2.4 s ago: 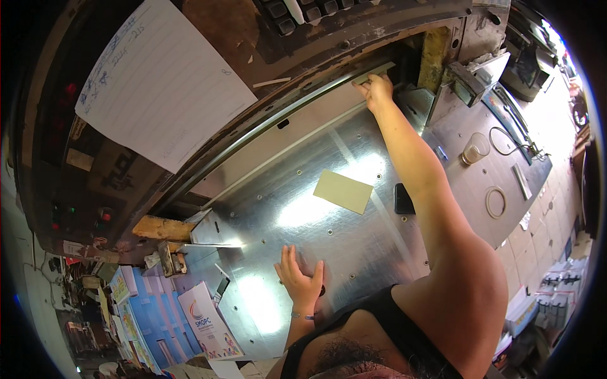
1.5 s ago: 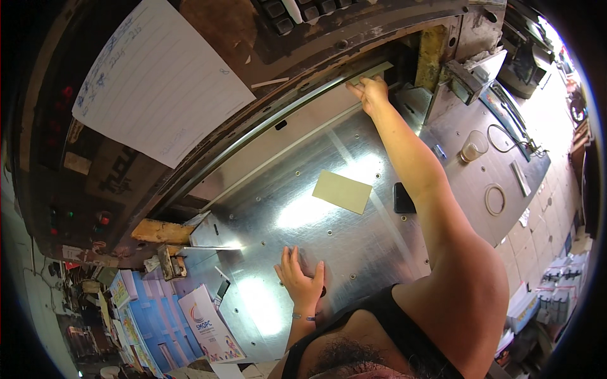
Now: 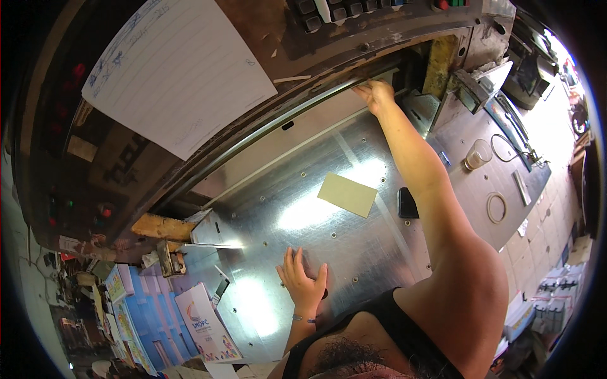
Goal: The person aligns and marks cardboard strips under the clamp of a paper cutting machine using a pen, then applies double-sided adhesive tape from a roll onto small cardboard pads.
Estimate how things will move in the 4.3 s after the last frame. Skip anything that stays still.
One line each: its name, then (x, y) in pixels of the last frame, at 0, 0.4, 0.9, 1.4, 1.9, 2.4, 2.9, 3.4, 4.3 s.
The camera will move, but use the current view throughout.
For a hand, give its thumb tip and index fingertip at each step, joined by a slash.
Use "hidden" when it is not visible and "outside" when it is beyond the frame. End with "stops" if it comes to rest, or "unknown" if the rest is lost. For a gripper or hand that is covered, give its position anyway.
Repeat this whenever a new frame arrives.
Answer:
olive-green cardboard pad: (379, 78) (357, 144) (308, 282) (310, 306) (323, 320) (327, 332) (333, 324) (357, 319) (449, 292)
roll of double-sided tape: (496, 208) (496, 208) (496, 208) (496, 208) (496, 208) (496, 208) (496, 208) (496, 208) (484, 200)
left hand: (324, 266)/(300, 250) (315, 264)/(288, 248) (334, 308)/(287, 265) (331, 337)/(287, 290) (338, 345)/(295, 304) (338, 349)/(304, 323) (351, 350)/(310, 308) (365, 327)/(343, 305) (455, 309)/(443, 278)
right hand: (365, 80)/(365, 76) (364, 168)/(356, 158) (340, 303)/(315, 278) (342, 319)/(314, 295) (345, 327)/(309, 300) (346, 333)/(311, 313) (353, 339)/(322, 305) (402, 293)/(400, 261) (491, 188)/(493, 182)

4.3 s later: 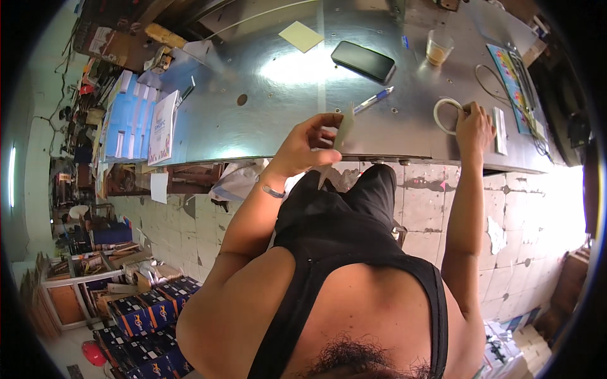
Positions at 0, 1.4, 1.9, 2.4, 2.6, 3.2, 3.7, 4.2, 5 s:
olive-green cardboard pad: (340, 135) (315, 135) (305, 135) (306, 131) (307, 131) (311, 138) (306, 135) (304, 142) (297, 146)
roll of double-sided tape: (450, 117) (330, 162) (319, 157) (323, 162) (323, 163) (324, 152) (323, 141) (321, 158) (318, 149)
left hand: (336, 156)/(344, 122) (283, 144)/(289, 132) (287, 141)/(291, 131) (287, 140)/(290, 131) (287, 140)/(289, 132) (302, 154)/(293, 121) (306, 158)/(286, 114) (310, 171)/(275, 105) (302, 178)/(259, 113)
right hand: (463, 110)/(469, 109) (329, 158)/(328, 150) (306, 140)/(308, 135) (308, 141)/(318, 140) (311, 141)/(319, 141) (323, 128)/(326, 130) (318, 159)/(327, 126) (312, 170)/(335, 126) (304, 176)/(333, 123)

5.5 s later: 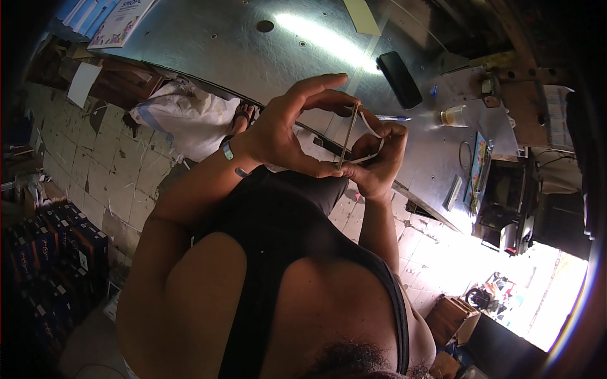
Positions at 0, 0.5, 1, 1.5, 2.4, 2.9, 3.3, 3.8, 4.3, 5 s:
olive-green cardboard pad: (348, 135) (331, 161) (338, 130) (339, 132) (339, 139) (318, 109) (313, 103) (318, 104) (316, 108) (331, 125)
roll of double-sided tape: (365, 147) (350, 174) (355, 166) (351, 162) (352, 166) (357, 166) (350, 156) (347, 153) (347, 153) (361, 159)
left hand: (333, 179)/(342, 75) (332, 99)/(351, 126) (344, 150)/(341, 78) (344, 167)/(346, 85) (344, 160)/(337, 89) (311, 86)/(309, 75) (301, 78)/(301, 80) (305, 81)/(295, 79) (302, 84)/(302, 89) (311, 84)/(326, 106)
right hand: (336, 171)/(383, 133) (325, 190)/(362, 157) (337, 168)/(377, 120) (328, 166)/(361, 125) (334, 168)/(358, 128) (360, 148)/(378, 124) (340, 146)/(367, 133) (347, 140)/(372, 128) (342, 148)/(371, 136) (342, 157)/(381, 140)

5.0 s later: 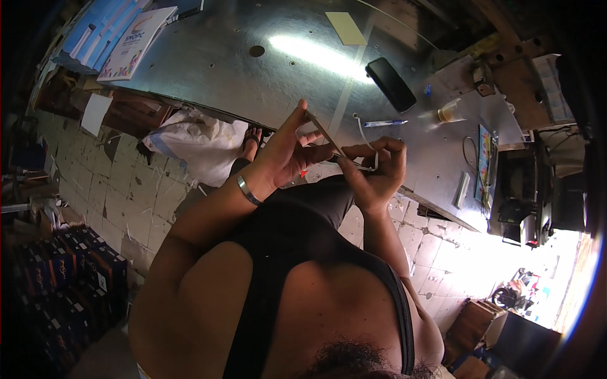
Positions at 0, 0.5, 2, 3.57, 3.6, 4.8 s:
olive-green cardboard pad: (324, 135) (327, 156) (332, 169) (316, 120) (315, 120) (310, 118)
roll of double-sided tape: (356, 163) (349, 173) (353, 176) (338, 159) (336, 158) (321, 158)
left hand: (301, 99)/(321, 118) (317, 114)/(335, 140) (326, 129)/(337, 146) (287, 118)/(283, 111) (285, 116)/(282, 107) (280, 115)/(285, 92)
right hand: (337, 164)/(372, 143) (334, 182)/(352, 141) (330, 195)/(355, 149) (341, 130)/(341, 131) (337, 129)/(337, 131) (313, 121)/(317, 124)

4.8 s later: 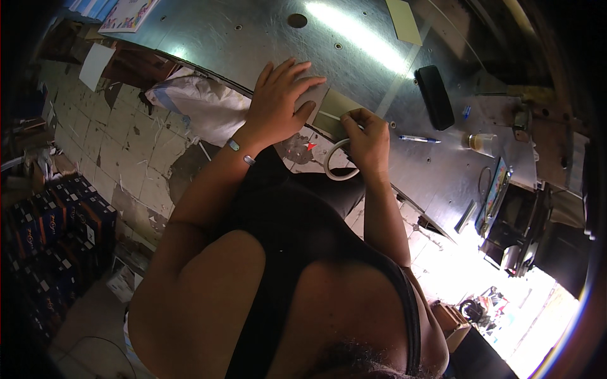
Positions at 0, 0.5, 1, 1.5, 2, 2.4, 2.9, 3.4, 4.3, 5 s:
olive-green cardboard pad: (341, 113) (341, 113) (330, 101) (337, 104) (347, 120) (344, 125) (337, 119) (339, 122) (359, 134) (359, 134)
roll of double-sided tape: (344, 159) (344, 160) (386, 152) (388, 165) (381, 164) (370, 162) (343, 147) stops
left hand: (310, 102)/(323, 78) (312, 105)/(321, 78) (319, 89)/(327, 64) (334, 127)/(342, 100) (315, 140)/(343, 116) (311, 135)/(333, 89) (318, 136)/(336, 77) (318, 137)/(335, 77) (307, 110)/(319, 61) (315, 113)/(332, 71)
right hand: (346, 117)/(348, 119) (349, 117)/(348, 120) (412, 139)/(407, 140) (414, 150)/(409, 150) (399, 143)/(394, 146) (373, 141)/(370, 143) (336, 120)/(338, 121) (341, 121)/(344, 120) stops

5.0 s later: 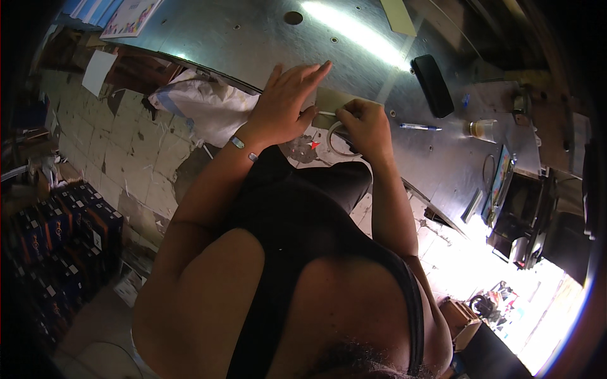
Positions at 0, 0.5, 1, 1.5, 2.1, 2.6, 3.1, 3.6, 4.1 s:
roll of double-sided tape: (345, 138) (404, 149) (397, 155) (398, 154) (398, 155) (395, 155) (389, 157) (394, 166) (411, 170)
right hand: (341, 110)/(344, 110) (392, 123)/(395, 123) (386, 127)/(393, 129) (385, 127)/(393, 128) (386, 128)/(393, 129) (384, 129)/(393, 128) (390, 129)/(393, 126) (403, 138)/(404, 132) (417, 143)/(427, 131)

